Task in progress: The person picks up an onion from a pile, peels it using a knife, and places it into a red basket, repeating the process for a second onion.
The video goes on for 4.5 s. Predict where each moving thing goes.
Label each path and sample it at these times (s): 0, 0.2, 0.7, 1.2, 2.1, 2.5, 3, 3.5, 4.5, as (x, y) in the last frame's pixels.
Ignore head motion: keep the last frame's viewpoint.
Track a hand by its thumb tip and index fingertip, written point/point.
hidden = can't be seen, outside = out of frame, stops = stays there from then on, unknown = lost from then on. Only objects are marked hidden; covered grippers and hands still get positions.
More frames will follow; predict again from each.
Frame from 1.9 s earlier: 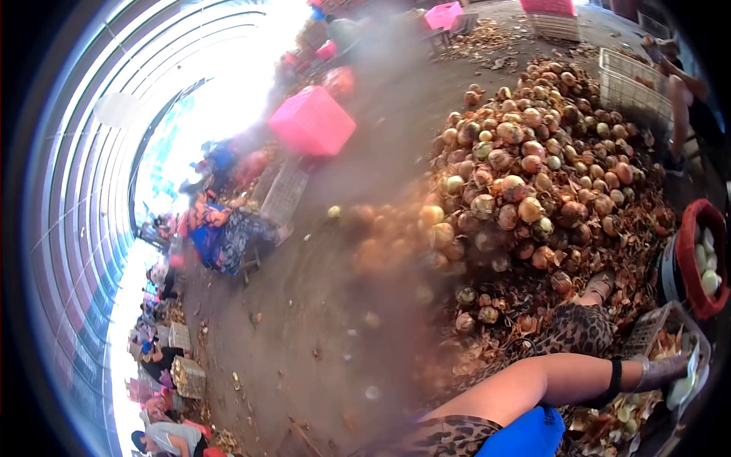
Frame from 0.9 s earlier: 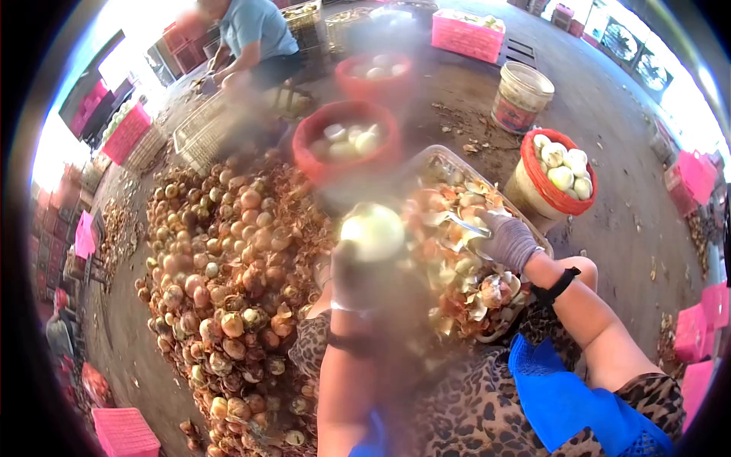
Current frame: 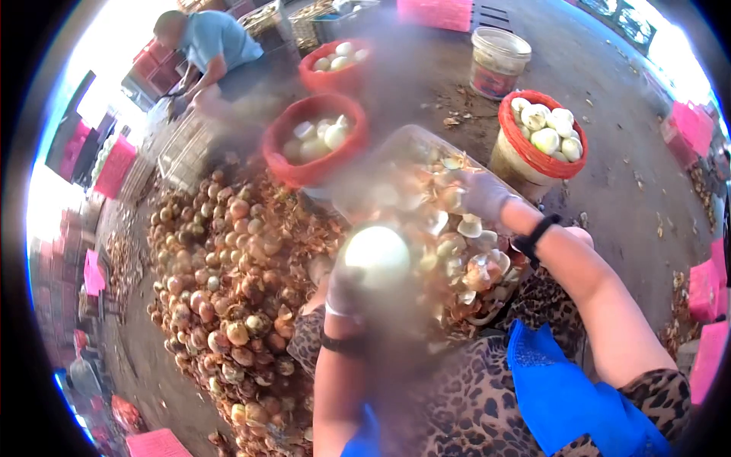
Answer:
peeled white onion: (377, 256) (373, 228) (308, 137) hidden hidden hidden hidden hidden hidden
large round onion: hidden hidden hidden hidden (300, 371) (261, 331) (401, 195) (381, 187) (405, 164)
left hand: (361, 268)/(385, 223) (353, 234)/(381, 210) (319, 199)/(317, 188) (316, 368)/(310, 363) (282, 379)/(289, 365) (217, 323)/(224, 322) (349, 317)/(288, 284) (424, 229)/(370, 192) (425, 172)/(395, 149)
right hand: (452, 200)/(447, 186) (467, 209)/(459, 198) (469, 226)/(459, 210) (446, 251)/(433, 238) (413, 215)/(402, 207) (296, 317)/(291, 308) (412, 196)/(386, 190) (434, 166)/(415, 169) (443, 205)/(446, 206)

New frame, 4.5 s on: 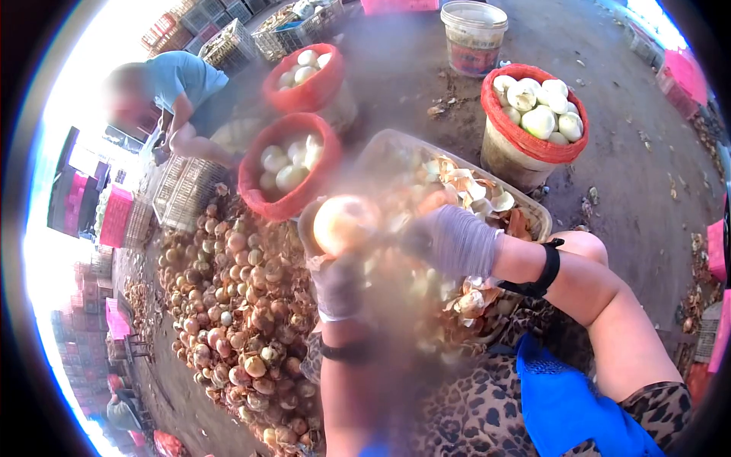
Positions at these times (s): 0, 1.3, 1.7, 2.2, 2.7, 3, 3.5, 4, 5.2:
large round onion: (345, 225) (400, 250) (390, 246) (381, 241) (399, 253) (398, 269) (356, 242) (333, 233) (370, 236)
small peeling knife: hidden (427, 143) (427, 185) (425, 236) (408, 258) (395, 266) (387, 260) (379, 254) hidden
left hand: (362, 243)/(338, 199) (369, 249)/(406, 217) (390, 263)/(392, 214) (385, 248)/(400, 218) (416, 274)/(398, 228) (396, 268)/(405, 249) (391, 257)/(356, 212) (318, 262)/(348, 219) (376, 247)/(383, 209)
right hand: (411, 247)/(418, 245) (424, 214)/(415, 209) (446, 187)/(448, 175) (419, 253)/(405, 217) (434, 247)/(415, 217) (431, 246)/(415, 223) (420, 254)/(406, 231) (409, 265)/(398, 226) (404, 218)/(394, 209)

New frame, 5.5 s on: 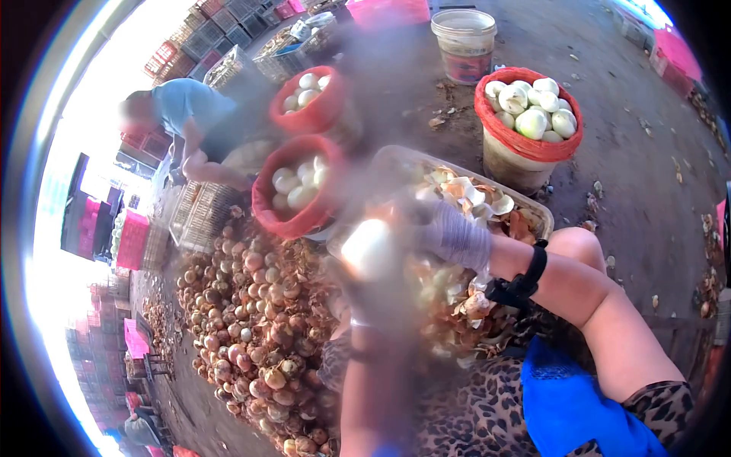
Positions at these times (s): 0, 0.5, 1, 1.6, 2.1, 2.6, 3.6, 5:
large round onion: (369, 247) (379, 244) (379, 245) (374, 254) (378, 259) (379, 251) (374, 245) (310, 188)
left hand: (335, 249)/(383, 211) (373, 239)/(392, 220) (394, 256)/(385, 219) (330, 266)/(382, 224) (354, 264)/(387, 232) (371, 268)/(378, 226) (383, 251)/(391, 216) (304, 250)/(309, 225)
right hand: (401, 229)/(390, 227) (412, 226)/(407, 185) (412, 246)/(388, 220) (411, 246)/(402, 221) (430, 219)/(426, 207) (417, 245)/(392, 215) (410, 253)/(391, 221) (438, 231)/(430, 201)

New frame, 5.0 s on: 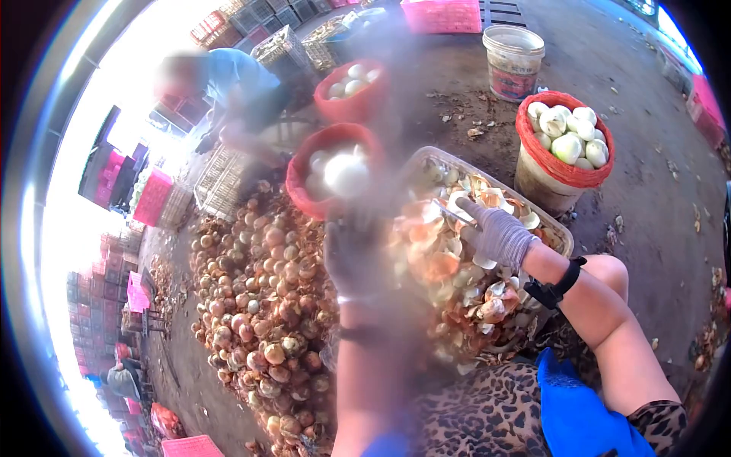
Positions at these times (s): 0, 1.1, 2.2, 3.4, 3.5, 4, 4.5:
large round onion: (346, 174) (339, 143) stops
greenish round onion: hidden hidden (436, 215) (405, 225) (404, 227) (415, 243) (413, 246)
small peeling knife: (453, 214) (428, 249) hidden hidden hidden (429, 253) hidden
left hand: (346, 225)/(353, 202) (340, 331)/(328, 324) (440, 223)/(425, 195) (426, 232)/(413, 210) (416, 236)/(411, 216) (410, 246)/(420, 226) (428, 252)/(411, 225)
right hand: (470, 231)/(465, 203) (437, 269)/(440, 251) (469, 228)/(458, 194) (455, 252)/(458, 253) (458, 252)/(460, 253) (466, 257)/(468, 257) (461, 264)/(463, 262)

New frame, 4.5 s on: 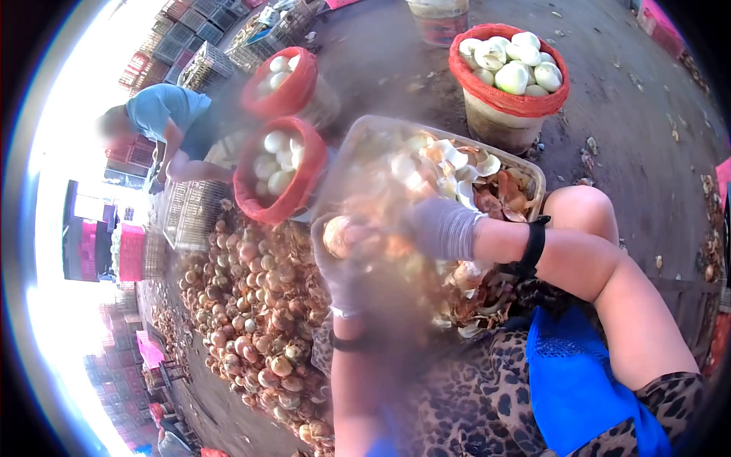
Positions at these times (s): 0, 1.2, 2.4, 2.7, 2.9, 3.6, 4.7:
greenish round onion: (347, 236) (357, 231) (362, 230) (362, 236) (354, 232) (341, 231) (366, 212)
left hand: (360, 242)/(343, 213) (360, 250)/(355, 197) (385, 237)/(356, 208) (384, 244)/(356, 210) (381, 237)/(348, 207) (331, 239)/(351, 206) (393, 213)/(374, 198)
right hand: (415, 236)/(418, 233) (418, 166)/(418, 153) (407, 231)/(393, 202) (425, 211)/(421, 196) (407, 219)/(393, 191) (404, 215)/(387, 189) (386, 220)/(372, 203)

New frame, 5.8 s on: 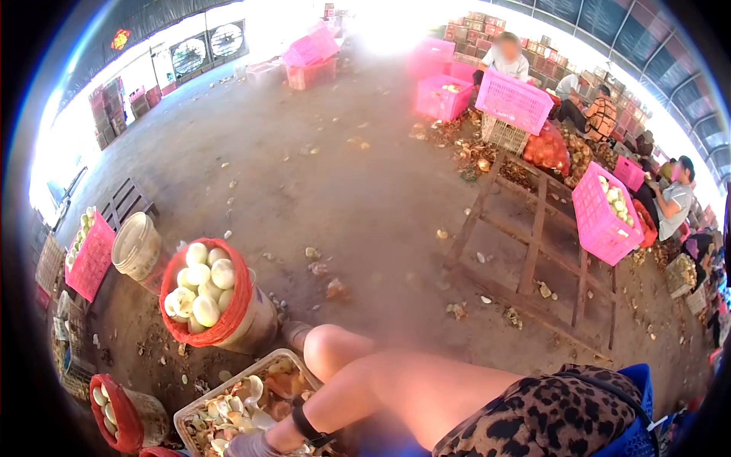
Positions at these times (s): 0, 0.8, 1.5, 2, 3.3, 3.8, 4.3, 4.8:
left hand: (235, 446)/(227, 436) outside outside outside outside unknown
right hand: outside outside outside/(219, 453) outside outside outside outside outside

